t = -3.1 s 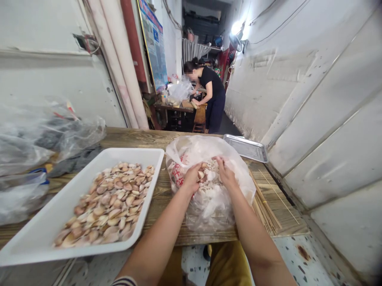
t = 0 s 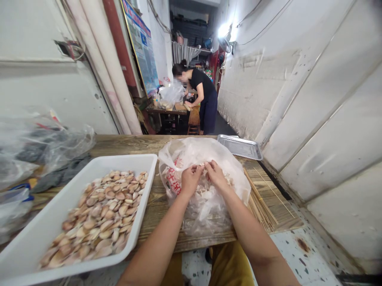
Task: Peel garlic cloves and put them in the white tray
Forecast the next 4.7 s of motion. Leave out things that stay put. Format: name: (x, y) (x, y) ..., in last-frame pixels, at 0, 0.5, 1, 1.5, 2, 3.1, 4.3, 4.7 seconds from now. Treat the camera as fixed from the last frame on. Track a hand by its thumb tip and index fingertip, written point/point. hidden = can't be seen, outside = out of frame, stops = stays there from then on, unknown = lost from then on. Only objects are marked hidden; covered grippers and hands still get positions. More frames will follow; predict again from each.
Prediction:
garlic cloves: (201, 167) (201, 168) (201, 167) (201, 166) (201, 168) (202, 166) (204, 171) (200, 177)
left hand: (204, 168)/(203, 170) (204, 169)/(202, 168) (199, 165)/(201, 169) (197, 164)/(198, 168) (196, 167)/(198, 173) (202, 167)/(201, 171) stops

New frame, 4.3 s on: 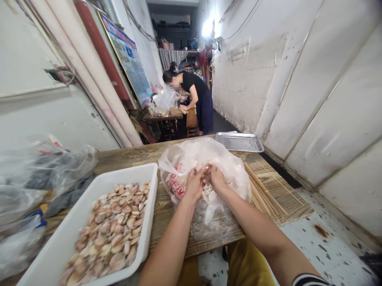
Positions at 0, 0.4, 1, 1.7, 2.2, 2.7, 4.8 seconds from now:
garlic cloves: (205, 172) (202, 179) (202, 175) (203, 171) (203, 172) (201, 166) (202, 181)
left hand: (205, 168)/(202, 168) (204, 168)/(203, 170) (197, 167)/(198, 174) (200, 168)/(203, 176) (202, 169)/(204, 176) (200, 168)/(199, 163) (203, 167)/(207, 169)
right hand: (212, 163)/(205, 170) (215, 162)/(214, 165) (205, 166)/(206, 165) (202, 167)/(205, 172) unknown

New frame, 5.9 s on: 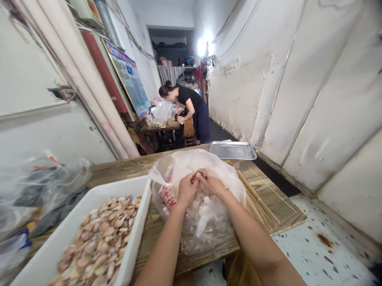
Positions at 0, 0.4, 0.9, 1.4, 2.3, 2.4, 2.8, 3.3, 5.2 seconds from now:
garlic cloves: (197, 176) (199, 176) (198, 180) (194, 185) hidden hidden hidden hidden hidden
left hand: (197, 178)/(200, 174) (198, 176)/(199, 181) (193, 178)/(198, 181) (191, 174)/(196, 178) (195, 176)/(195, 170) (195, 176)/(195, 170) (196, 177)/(197, 172) (192, 175)/(197, 181) (100, 211)/(108, 204)

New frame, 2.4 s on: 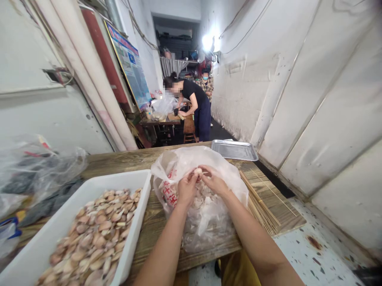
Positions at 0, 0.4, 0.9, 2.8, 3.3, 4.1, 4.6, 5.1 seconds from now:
left hand: (198, 173)/(197, 168) (199, 175)/(199, 170) (195, 172)/(199, 179) (100, 204)/(108, 198) (164, 210)/(169, 206) (189, 170)/(192, 172) (198, 177)/(198, 170) (199, 178)/(201, 170)
right hand: (200, 175)/(197, 167) (201, 178)/(197, 170) (199, 177)/(195, 173) (207, 179)/(206, 179) (194, 181)/(193, 180) (200, 174)/(196, 168) (200, 176)/(199, 168) (201, 178)/(199, 171)

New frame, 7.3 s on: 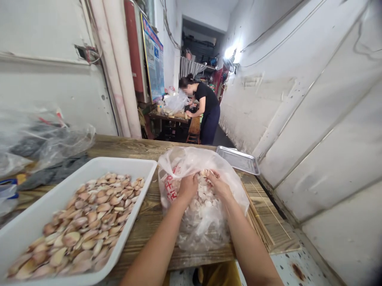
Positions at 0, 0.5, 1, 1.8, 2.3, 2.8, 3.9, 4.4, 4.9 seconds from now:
left hand: (198, 174)/(200, 171) (203, 175)/(205, 176) (198, 171)/(200, 170) (198, 171)/(200, 172) (203, 175)/(203, 180) (203, 178)/(202, 182) (199, 171)/(204, 180) (201, 175)/(198, 183) (199, 173)/(198, 182)

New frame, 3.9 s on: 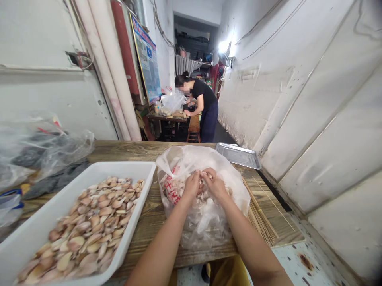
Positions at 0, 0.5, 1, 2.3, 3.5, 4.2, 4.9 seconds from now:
left hand: (199, 170)/(204, 178) (200, 173)/(199, 181) (198, 171)/(198, 180) (198, 172)/(198, 177) (198, 168)/(200, 172) (200, 172)/(199, 176) (200, 181)/(201, 177)
right hand: (203, 174)/(201, 174) (200, 177)/(198, 177) (201, 175)/(200, 176) (207, 169)/(203, 174) (204, 172)/(202, 169) (211, 169)/(206, 173) (203, 174)/(201, 172)

